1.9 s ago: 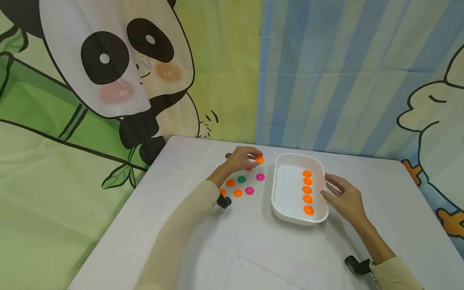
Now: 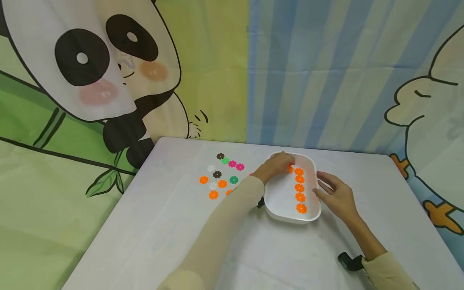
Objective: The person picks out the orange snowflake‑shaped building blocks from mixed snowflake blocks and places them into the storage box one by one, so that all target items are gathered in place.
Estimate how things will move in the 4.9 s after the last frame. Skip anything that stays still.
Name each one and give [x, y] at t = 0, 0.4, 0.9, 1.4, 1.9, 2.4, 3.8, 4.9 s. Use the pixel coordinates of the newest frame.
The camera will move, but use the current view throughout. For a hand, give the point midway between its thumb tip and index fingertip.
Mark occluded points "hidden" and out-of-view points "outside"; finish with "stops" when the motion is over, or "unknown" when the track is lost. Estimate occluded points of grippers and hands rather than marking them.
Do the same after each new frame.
orange snowflake block: [223, 184] [223, 184] [223, 184] [223, 184] [223, 184] [222, 183] [234, 173] [284, 173]
left hand: [290, 169] [290, 170] [287, 160] [256, 161] [230, 179] [223, 186] [235, 173] [285, 172]

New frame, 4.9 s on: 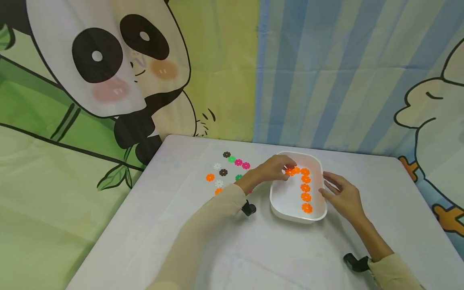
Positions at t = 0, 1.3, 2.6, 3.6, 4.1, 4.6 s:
left hand: [291, 171] [297, 178] [294, 165] [238, 194] stops

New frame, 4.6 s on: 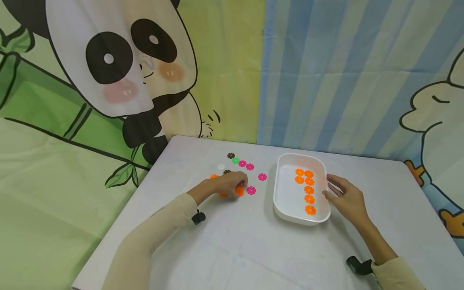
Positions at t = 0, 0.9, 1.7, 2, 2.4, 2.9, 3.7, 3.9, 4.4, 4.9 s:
orange snowflake block: [239, 191] [239, 191] [262, 178] [280, 173] [294, 175] [303, 184] [299, 187] stops
left hand: [240, 192] [239, 194] [261, 181] [280, 175] [293, 178] [303, 187] [298, 189] [298, 188] [300, 187] [271, 167]

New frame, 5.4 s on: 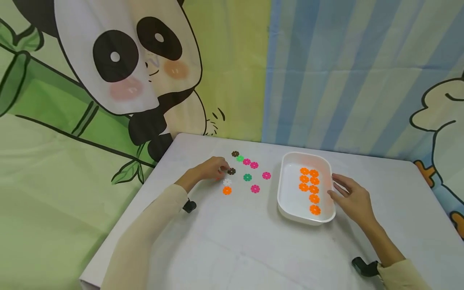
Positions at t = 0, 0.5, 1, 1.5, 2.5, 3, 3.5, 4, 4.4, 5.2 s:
orange snowflake block: [218, 175] [218, 174] [218, 175] [216, 174] [246, 171] [277, 172] [297, 179] [304, 189] [303, 195] [303, 196]
left hand: [225, 173] [218, 177] [218, 177] [216, 175] [244, 173] [276, 175] [296, 181] [304, 191] [302, 195] [305, 194]

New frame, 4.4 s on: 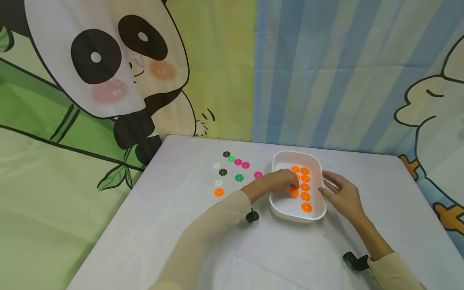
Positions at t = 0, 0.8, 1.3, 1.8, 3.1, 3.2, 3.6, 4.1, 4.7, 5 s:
orange snowflake block: [219, 192] [219, 192] [219, 192] [219, 192] [220, 190] [220, 188] [226, 187] [244, 182] [264, 176] [278, 178]
left hand: [293, 194] [297, 193] [255, 173] [221, 191] [219, 193] [220, 192] [227, 185] [244, 179] [265, 173] [278, 174]

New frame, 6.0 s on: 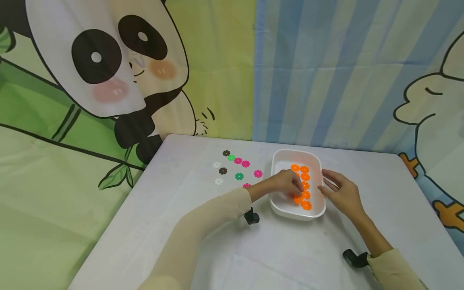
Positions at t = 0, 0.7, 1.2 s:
left hand: [300, 194] [300, 196] [300, 205]

